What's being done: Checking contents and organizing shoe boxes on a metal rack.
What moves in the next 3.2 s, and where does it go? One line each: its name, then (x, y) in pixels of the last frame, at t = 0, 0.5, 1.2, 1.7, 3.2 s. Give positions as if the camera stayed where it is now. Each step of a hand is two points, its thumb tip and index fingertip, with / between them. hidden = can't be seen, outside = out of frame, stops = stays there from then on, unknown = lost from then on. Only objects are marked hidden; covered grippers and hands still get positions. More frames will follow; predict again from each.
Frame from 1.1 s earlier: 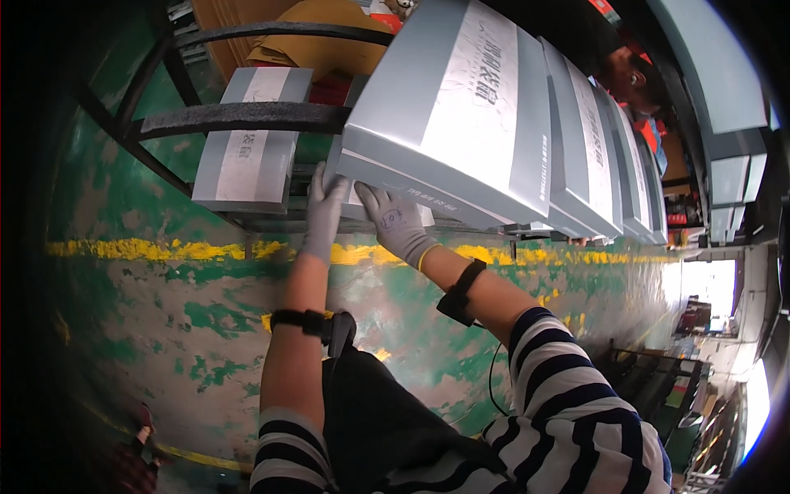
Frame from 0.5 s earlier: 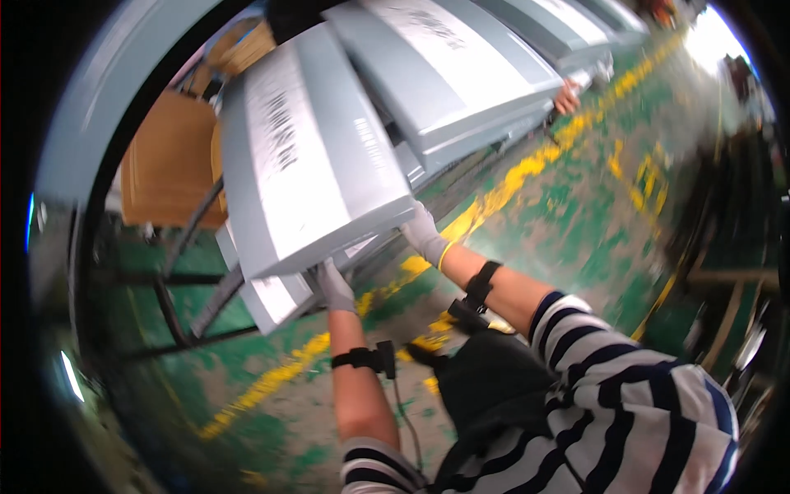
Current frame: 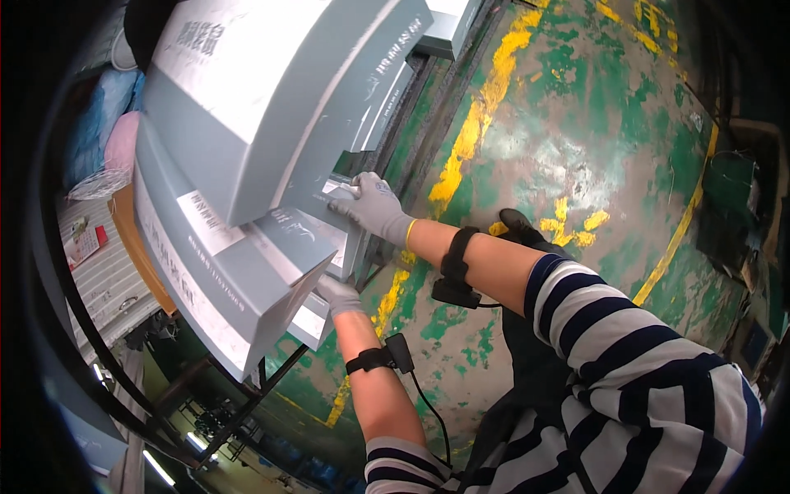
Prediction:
grey shoe box with white band: (344, 231) (353, 226) (343, 233) (348, 203) (347, 212)
left hand: (302, 262)/(311, 250) (309, 259)/(321, 247) (309, 255)/(313, 248) (368, 226)/(336, 186) (321, 181)/(323, 171)
right hand: (332, 206)/(355, 184) (342, 206)/(364, 189) (341, 220)/(358, 199) (374, 185)/(368, 179) (374, 194)/(374, 183)

